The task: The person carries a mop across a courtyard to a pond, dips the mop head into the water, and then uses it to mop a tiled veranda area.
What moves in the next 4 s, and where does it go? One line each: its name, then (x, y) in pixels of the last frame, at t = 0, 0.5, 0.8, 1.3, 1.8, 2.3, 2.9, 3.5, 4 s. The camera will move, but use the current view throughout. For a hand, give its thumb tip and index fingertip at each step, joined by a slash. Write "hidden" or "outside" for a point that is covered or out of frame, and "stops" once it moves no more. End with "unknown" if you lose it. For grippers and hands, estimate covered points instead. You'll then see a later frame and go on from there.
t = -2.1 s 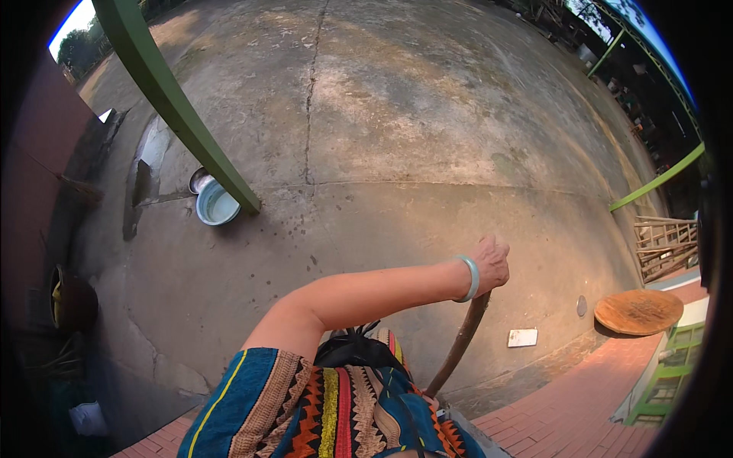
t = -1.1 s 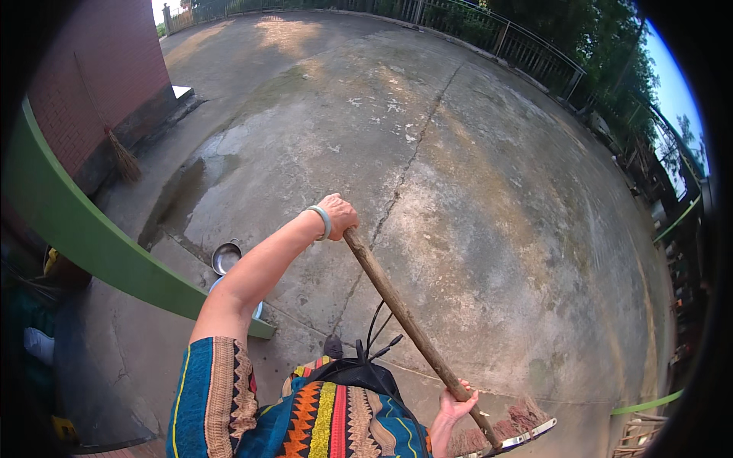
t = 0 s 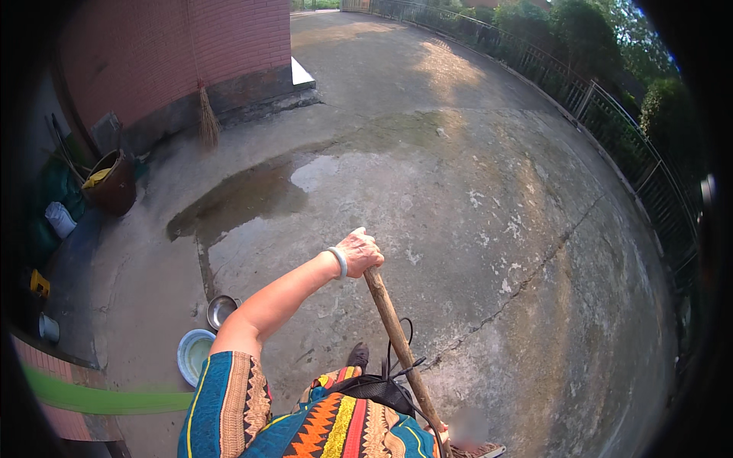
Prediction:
wooden-handled string mop: (412, 376) (456, 266) (462, 210) (442, 154) (442, 119) (432, 94) (421, 85) (406, 66) (397, 56)
left hand: (361, 263)/(369, 264) (431, 170)/(432, 170) (430, 127)/(433, 126) (408, 100)/(410, 99) (416, 73)/(416, 72) (403, 57)/(404, 57) (398, 53)/(400, 52) (385, 43)/(385, 43) (377, 36)/(378, 35)
right hand: (438, 415)/(442, 413) (470, 326)/(472, 329) (487, 283)/(487, 287) (483, 213)/(482, 216) (466, 170)/(467, 172) (460, 130)/(460, 130) (444, 122)/(445, 124) (432, 90)/(432, 90) (418, 77)/(419, 78)

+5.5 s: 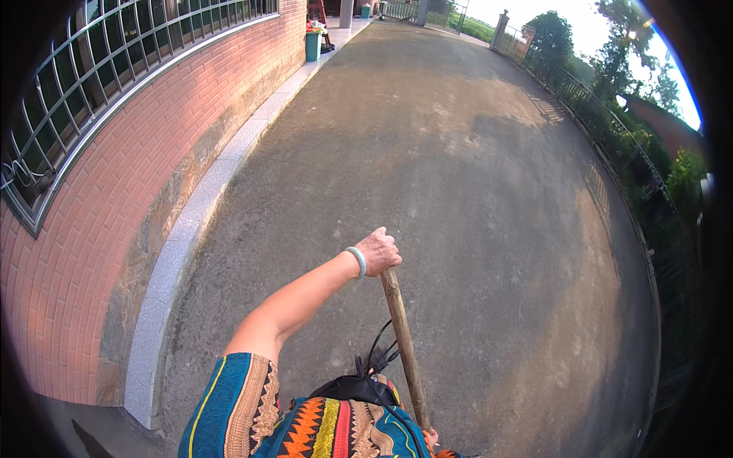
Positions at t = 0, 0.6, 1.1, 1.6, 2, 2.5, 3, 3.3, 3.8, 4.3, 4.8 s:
wooden-handled string mop: (411, 369) (408, 242) (412, 186) (419, 140) (419, 123) (419, 105) (423, 89) (415, 79) (419, 69) (420, 66) (420, 63)
left hand: (384, 265)/(382, 266) (375, 152)/(374, 152) (386, 119)/(387, 117) (399, 88)/(398, 87) (399, 77)/(399, 76) (404, 69)/(404, 69) (405, 59)/(405, 59) (404, 54)/(404, 54) (410, 50)/(410, 50) (413, 45)/(413, 45) (414, 45)/(414, 45)
right hand: (425, 427)/(431, 422) (444, 316)/(442, 318) (434, 255)/(431, 258) (446, 197)/(447, 198) (451, 173)/(450, 173) (439, 146)/(438, 147) (439, 121)/(439, 121) (429, 107)/(430, 108) (427, 89)/(430, 92) (433, 89)/(432, 90) (427, 83)/(427, 83)

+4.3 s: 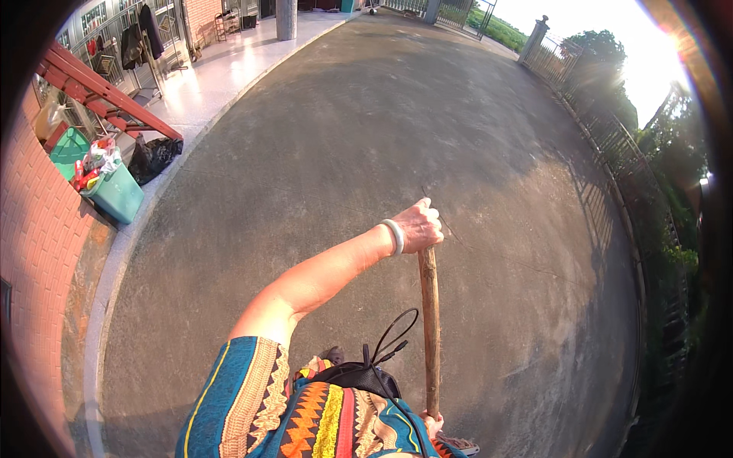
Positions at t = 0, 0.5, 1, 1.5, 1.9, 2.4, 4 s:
wooden-handled string mop: (432, 349) (459, 243) (466, 174) (460, 127) (456, 97) (454, 83) (474, 60)
left hand: (435, 241)/(431, 241) (457, 147)/(455, 147) (452, 95)/(450, 94) (449, 75)/(448, 75) (441, 56)/(441, 56) (447, 47)/(446, 46) (468, 40)/(468, 40)
right hand: (440, 416)/(436, 419) (456, 324)/(455, 326) (472, 253)/(473, 254) (469, 189)/(468, 190) (474, 142)/(474, 142) (474, 129)/(474, 128) (481, 83)/(481, 83)

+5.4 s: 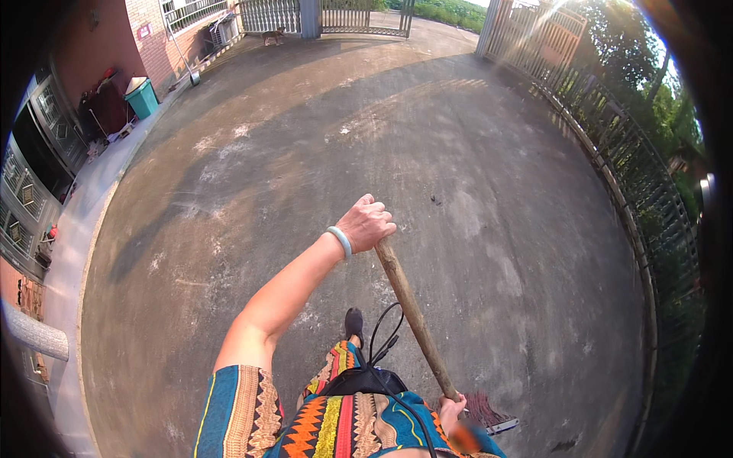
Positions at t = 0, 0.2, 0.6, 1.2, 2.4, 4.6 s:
wooden-handled string mop: (423, 337) (449, 290) (426, 207) (443, 132) (448, 73) (459, 40)
left hand: (384, 230)/(381, 234) (414, 173)/(411, 175) (398, 122)/(396, 122) (419, 71)/(418, 70) (435, 40)/(434, 39) (451, 21)/(450, 21)
right hand: (460, 393)/(458, 395) (486, 366)/(484, 366) (447, 289)/(451, 289) (474, 197)/(474, 200) (474, 115)/(473, 115) (472, 62)/(472, 62)

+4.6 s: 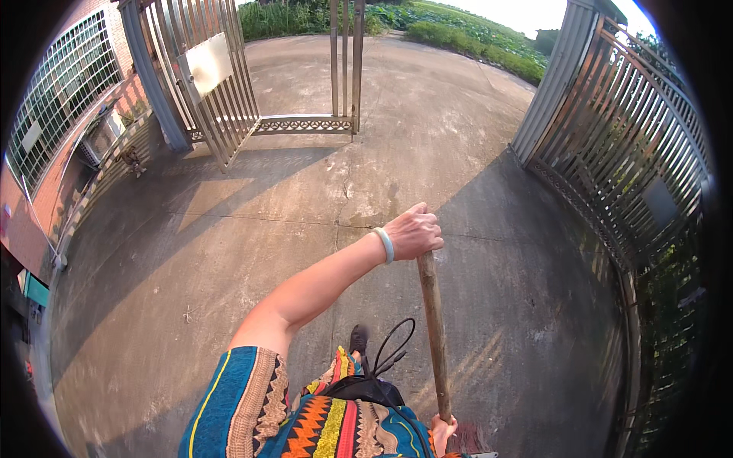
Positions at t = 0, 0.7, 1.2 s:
wooden-handled string mop: (438, 355) (456, 202) (452, 140)
left hand: (430, 243)/(423, 246) (436, 124)/(435, 124) (428, 79)/(427, 79)
right hand: (454, 417)/(452, 421) (472, 281)/(473, 284) (483, 203)/(482, 204)

